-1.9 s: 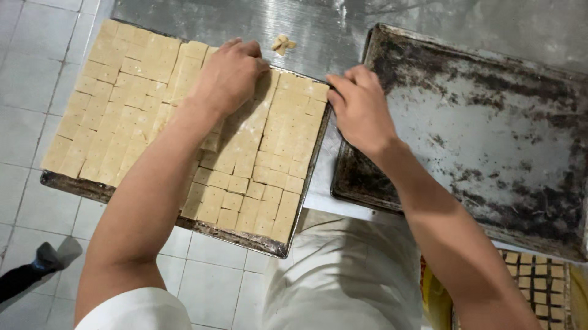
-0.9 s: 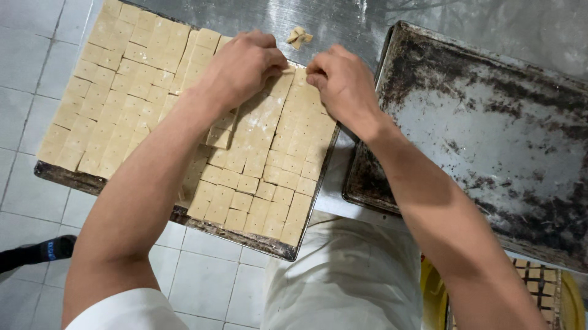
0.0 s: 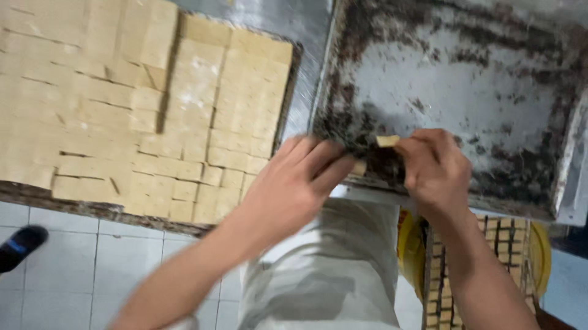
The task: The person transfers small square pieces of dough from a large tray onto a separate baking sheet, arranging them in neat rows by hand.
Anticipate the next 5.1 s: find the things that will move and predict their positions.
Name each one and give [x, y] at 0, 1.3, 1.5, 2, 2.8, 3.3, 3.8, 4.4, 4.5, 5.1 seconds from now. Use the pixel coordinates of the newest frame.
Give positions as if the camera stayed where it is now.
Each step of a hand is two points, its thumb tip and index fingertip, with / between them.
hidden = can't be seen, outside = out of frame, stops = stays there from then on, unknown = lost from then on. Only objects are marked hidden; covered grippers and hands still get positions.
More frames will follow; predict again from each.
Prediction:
short strip of dough squares: [356, 168] [374, 167] [365, 167] hidden hidden [328, 135] stops
strip of dough squares: [390, 141] [399, 173] [400, 172] [400, 175] [384, 149] stops
short strip of dough squares: hidden hidden hidden hidden hidden hidden [221, 18] [212, 27] [214, 32] [328, 103]
strip of dough squares: hidden hidden hidden hidden hidden hidden [251, 33] [242, 37] [240, 38] [393, 82]
left hand: [323, 182]/[341, 163] [382, 177]/[386, 151] [378, 178]/[380, 152] [377, 180]/[383, 150] [368, 169]/[373, 137] [207, 21]/outside [218, 25]/[220, 18] [207, 36]/[213, 26] [206, 36]/[213, 26] [314, 103]/[311, 95]
right hand: [401, 155]/[397, 144] [395, 181]/[401, 159] [399, 187]/[406, 156] [408, 187]/[412, 162] [393, 271]/[419, 214] [290, 52]/[289, 29] [263, 44]/[265, 34] [246, 45]/[246, 35] [246, 44]/[249, 40] [413, 81]/[402, 78]

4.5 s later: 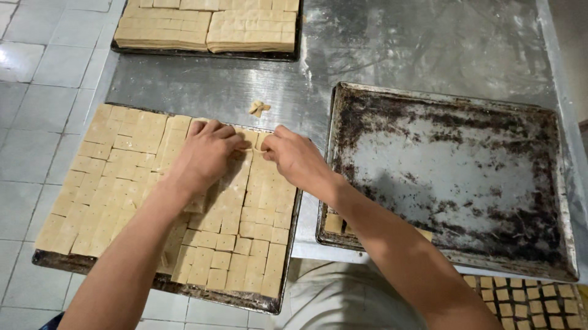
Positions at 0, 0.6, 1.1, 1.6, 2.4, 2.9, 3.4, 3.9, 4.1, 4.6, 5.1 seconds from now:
short strip of dough squares: [243, 150] [310, 196] [483, 235] [427, 230] [458, 234] [472, 234] [463, 233] [455, 231] stops
strip of dough squares: [262, 152] [372, 178] [499, 224] [456, 234] [511, 232] [514, 248] [521, 235] [517, 243] stops
left hand: [238, 152]/[243, 145] [316, 202]/[315, 195] [490, 244]/[496, 237] [472, 246]/[467, 223] [501, 242]/[501, 216] [518, 246]/[514, 220] [535, 241]/[538, 207] [263, 143]/[270, 121] [236, 165]/[239, 154] [234, 165]/[244, 157] [232, 156]/[237, 153]
right hand: [266, 156]/[268, 153] [397, 181]/[389, 177] [527, 237]/[530, 230] [488, 252]/[488, 227] [527, 250]/[535, 215] [538, 259]/[538, 231] [557, 247]/[557, 216] [410, 186]/[407, 171] [303, 175]/[300, 158] [260, 171]/[260, 157] [258, 156]/[259, 153]

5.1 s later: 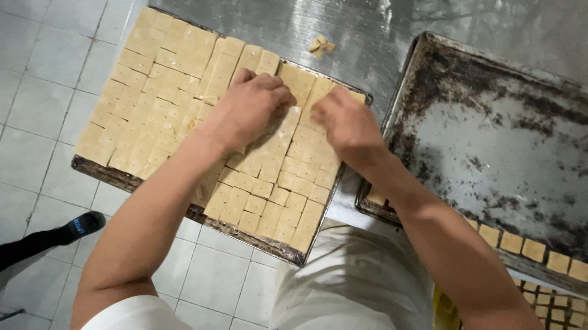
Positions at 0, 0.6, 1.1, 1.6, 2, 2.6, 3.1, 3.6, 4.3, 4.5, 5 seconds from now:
short strip of dough squares: [290, 110] [417, 138] [395, 176] [395, 171] [395, 169] [408, 176] [409, 180] [389, 178] stops
strip of dough squares: [317, 121] [472, 139] [427, 182] [457, 174] [476, 184] [485, 190] [471, 185] [439, 198] [455, 208] [456, 209] [436, 199]
left hand: [286, 107]/[291, 104] [423, 139]/[421, 132] [414, 183]/[416, 166] [413, 184]/[423, 155] [415, 182]/[424, 153] [420, 192]/[432, 163] [420, 199]/[430, 168] [420, 202]/[421, 176] [439, 212]/[449, 185] [450, 217]/[462, 189] [294, 117]/[317, 92]
right hand: [316, 112]/[316, 109] [472, 146]/[476, 143] [426, 192]/[432, 174] [448, 185]/[452, 164] [504, 184]/[517, 170] [537, 208]/[552, 196] [478, 199]/[493, 177] [449, 212]/[454, 181] [464, 221]/[475, 197] [476, 223]/[485, 202] [459, 199]/[468, 171]

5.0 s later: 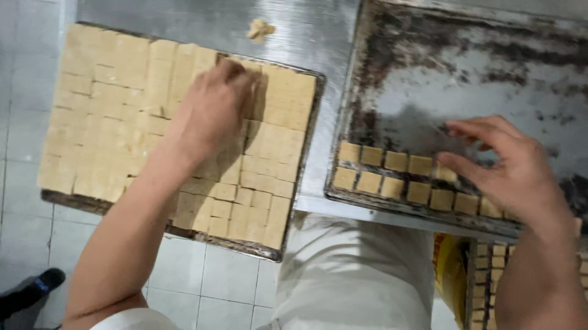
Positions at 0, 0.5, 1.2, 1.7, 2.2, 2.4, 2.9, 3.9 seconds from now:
short strip of dough squares: hidden [239, 118] [243, 122] [269, 139] [546, 144] [541, 155] [527, 160] hidden
strip of dough squares: hidden [273, 124] [264, 126] [322, 126] outside [580, 157] hidden hidden
left hand: [241, 106]/[260, 75] [232, 124]/[237, 107] [230, 122]/[234, 111] [267, 144]/[264, 134] [535, 150]/[547, 142] [557, 166]/[570, 146] [552, 160]/[559, 146] [573, 196]/[576, 176]
right hand: [434, 162]/[442, 130] [274, 132]/[276, 119] [263, 127]/[262, 116] [340, 127]/[339, 121] outside outside [582, 171]/outside [554, 187]/[554, 169]

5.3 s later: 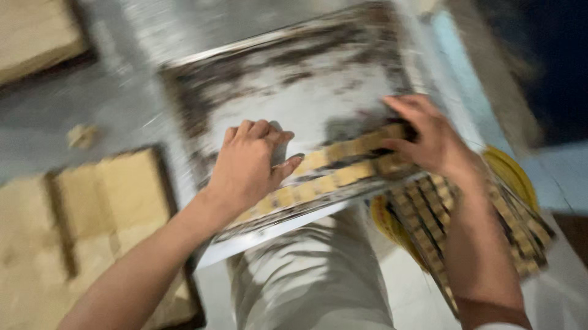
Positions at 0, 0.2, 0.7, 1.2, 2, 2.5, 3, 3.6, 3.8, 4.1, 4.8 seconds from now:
strip of dough squares: [391, 134] [362, 158] stops
short strip of dough squares: hidden hidden [113, 258] [116, 256] [120, 253] [223, 182] [198, 187] [218, 183] [228, 176] [238, 173] [215, 186]
strip of dough squares: hidden hidden [143, 244] [153, 232] [207, 190] [243, 161] [213, 184] [250, 162] [256, 167] [262, 168] [247, 179]
left hand: [294, 161]/[285, 141] [190, 179]/[176, 157] [78, 280]/[77, 257] [99, 268]/[104, 254] [103, 257]/[98, 244] [207, 201]/[206, 185] [183, 210]/[181, 191] [214, 193]/[210, 168] [223, 193]/[222, 162] [240, 190]/[231, 170] [202, 195]/[194, 165]
right hand: [384, 145]/[384, 102] [339, 149]/[334, 109] [155, 251]/[136, 233] [142, 250]/[132, 235] [175, 205]/[175, 205] [246, 172]/[243, 164] [208, 202]/[200, 183] [244, 182]/[241, 157] [250, 184]/[242, 164] [258, 182]/[252, 159] [277, 166]/[266, 142]

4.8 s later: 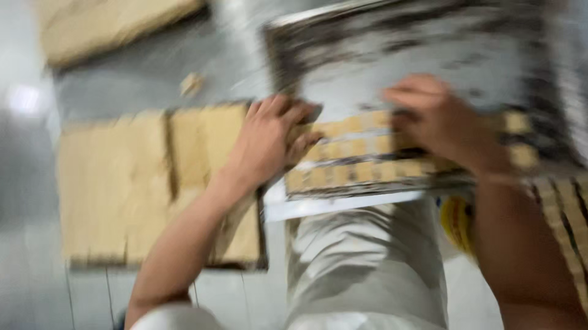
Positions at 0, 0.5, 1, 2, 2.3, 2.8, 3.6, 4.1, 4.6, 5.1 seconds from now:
short strip of dough squares: [312, 139] [296, 144] [296, 144] [296, 144] [296, 144] [296, 144] [296, 144] [296, 144] [296, 144] hidden
short strip of dough squares: hidden [179, 221] [172, 223] [297, 153] [445, 90] [434, 119] [478, 120] [498, 120] [462, 118] hidden
strip of dough squares: hidden [211, 215] [199, 216] [350, 149] [480, 66] [441, 109] [518, 115] [528, 113] [485, 114] [545, 101]
left hand: [311, 140]/[309, 109] [171, 233]/[176, 201] [168, 233]/[178, 212] [287, 153]/[292, 145] [432, 104]/[429, 97] [434, 121]/[432, 109] [497, 123]/[488, 114] [493, 123]/[500, 102] [467, 128]/[465, 107] [372, 115]/[373, 79]
right hand: [388, 125]/[381, 97] [227, 223]/[220, 204] [197, 225]/[193, 208] [353, 156]/[356, 155] [483, 81]/[487, 75] [441, 123]/[442, 106] [512, 131]/[513, 103] [520, 128]/[516, 109] [484, 123]/[482, 110] [584, 105]/[578, 85]

